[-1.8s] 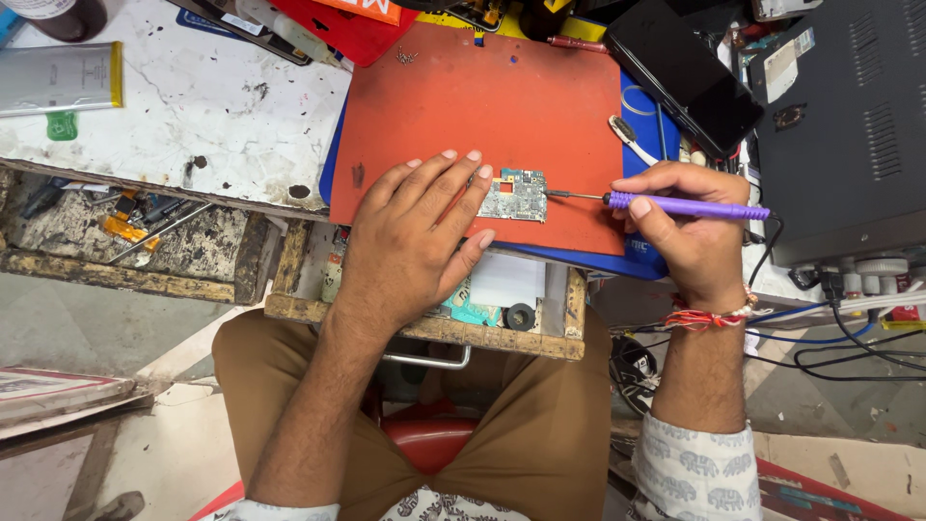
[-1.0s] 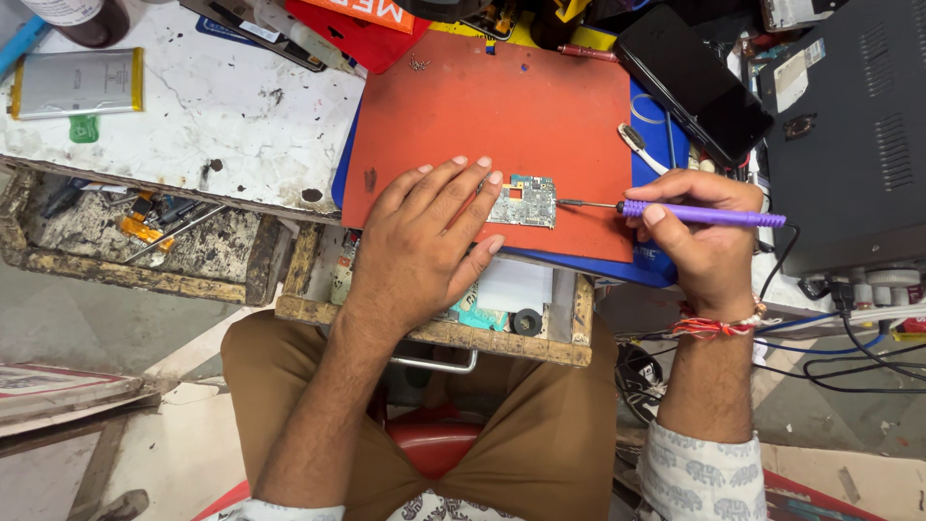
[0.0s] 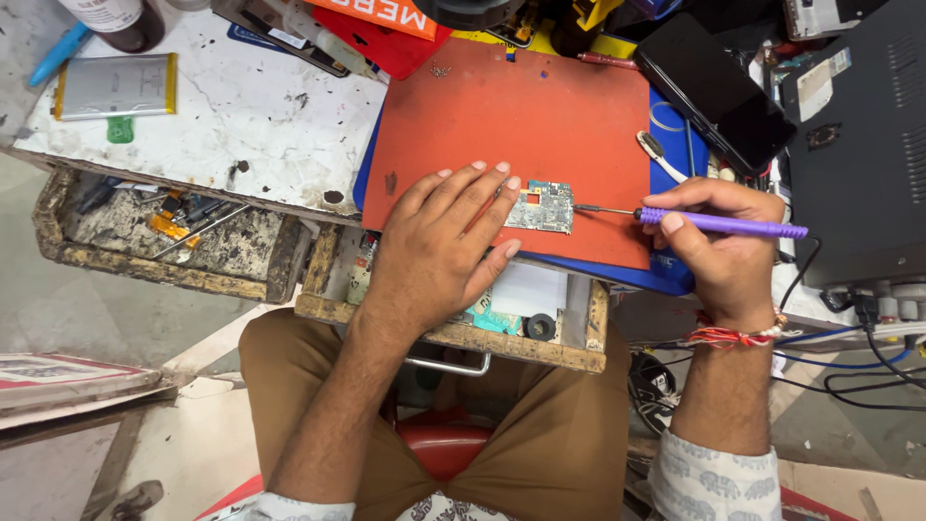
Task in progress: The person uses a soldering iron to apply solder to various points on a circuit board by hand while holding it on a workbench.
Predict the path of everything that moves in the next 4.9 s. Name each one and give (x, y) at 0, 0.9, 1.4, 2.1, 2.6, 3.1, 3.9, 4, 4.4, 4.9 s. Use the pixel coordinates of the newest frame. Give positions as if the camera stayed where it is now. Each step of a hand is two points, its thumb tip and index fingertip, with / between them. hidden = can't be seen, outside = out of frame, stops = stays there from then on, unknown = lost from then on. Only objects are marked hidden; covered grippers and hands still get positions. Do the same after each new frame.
purple soldering iron: (692, 220) (691, 223) (694, 224) (685, 223) (658, 211) (686, 230) (699, 232) (696, 238) (692, 242) (686, 239)
left hand: (517, 245)/(513, 182) (516, 247)/(514, 181) (520, 249)/(519, 183) (520, 250)/(519, 185) (523, 263)/(526, 198) (514, 265)/(520, 197) (532, 251)/(539, 194) (532, 256)/(538, 199) (526, 249)/(522, 202) (527, 243)/(533, 197)
right hand: (661, 213)/(653, 201) (661, 215)/(652, 204) (666, 219)/(656, 208) (663, 223)/(652, 206) (647, 203)/(640, 192) (664, 228)/(650, 215) (674, 225)/(661, 210) (673, 233)/(661, 221) (669, 239)/(657, 229) (663, 236)/(653, 225)

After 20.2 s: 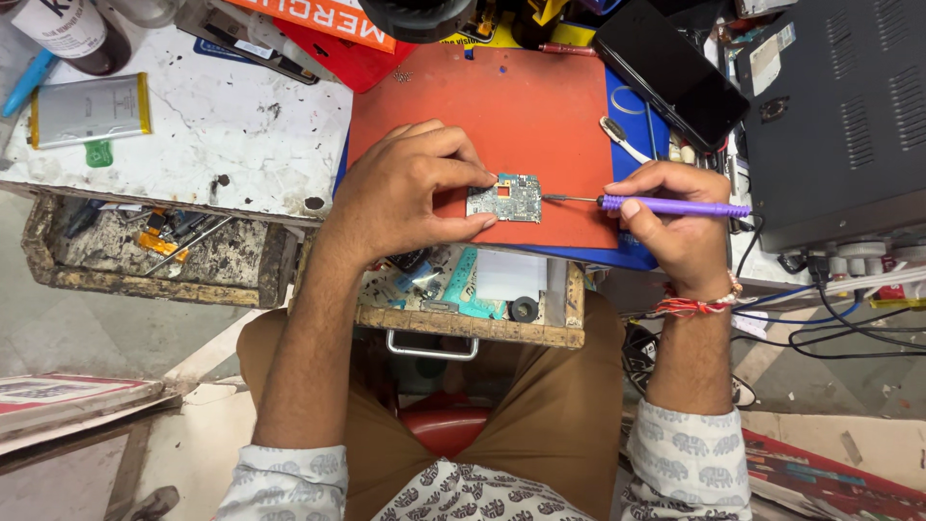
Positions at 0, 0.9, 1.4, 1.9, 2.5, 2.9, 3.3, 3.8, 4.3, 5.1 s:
purple soldering iron: (647, 204) (663, 215) (660, 216) (658, 217) (657, 214) (657, 211) stops
left hand: (487, 222)/(485, 187) (477, 235)/(537, 169) (492, 250)/(510, 159) (483, 250)/(510, 172) stops
right hand: (624, 202)/(615, 193) (636, 211)/(634, 202) (631, 215)/(630, 206) (627, 215)/(628, 202) stops

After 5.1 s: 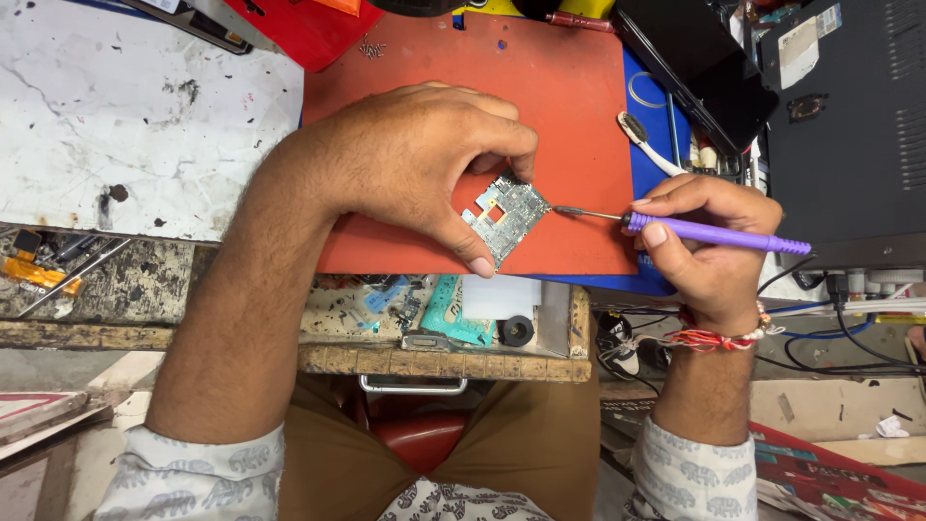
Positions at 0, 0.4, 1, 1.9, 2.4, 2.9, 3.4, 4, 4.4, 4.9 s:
purple soldering iron: (681, 229) (681, 229) (681, 229) (677, 231) (671, 239) (653, 264) (649, 268) stops
right hand: (645, 221)/(643, 212) (645, 223)/(644, 213) (645, 223)/(644, 213) (642, 225)/(640, 215) (630, 229)/(637, 217) (617, 241)/(628, 226) (611, 246)/(627, 235) stops

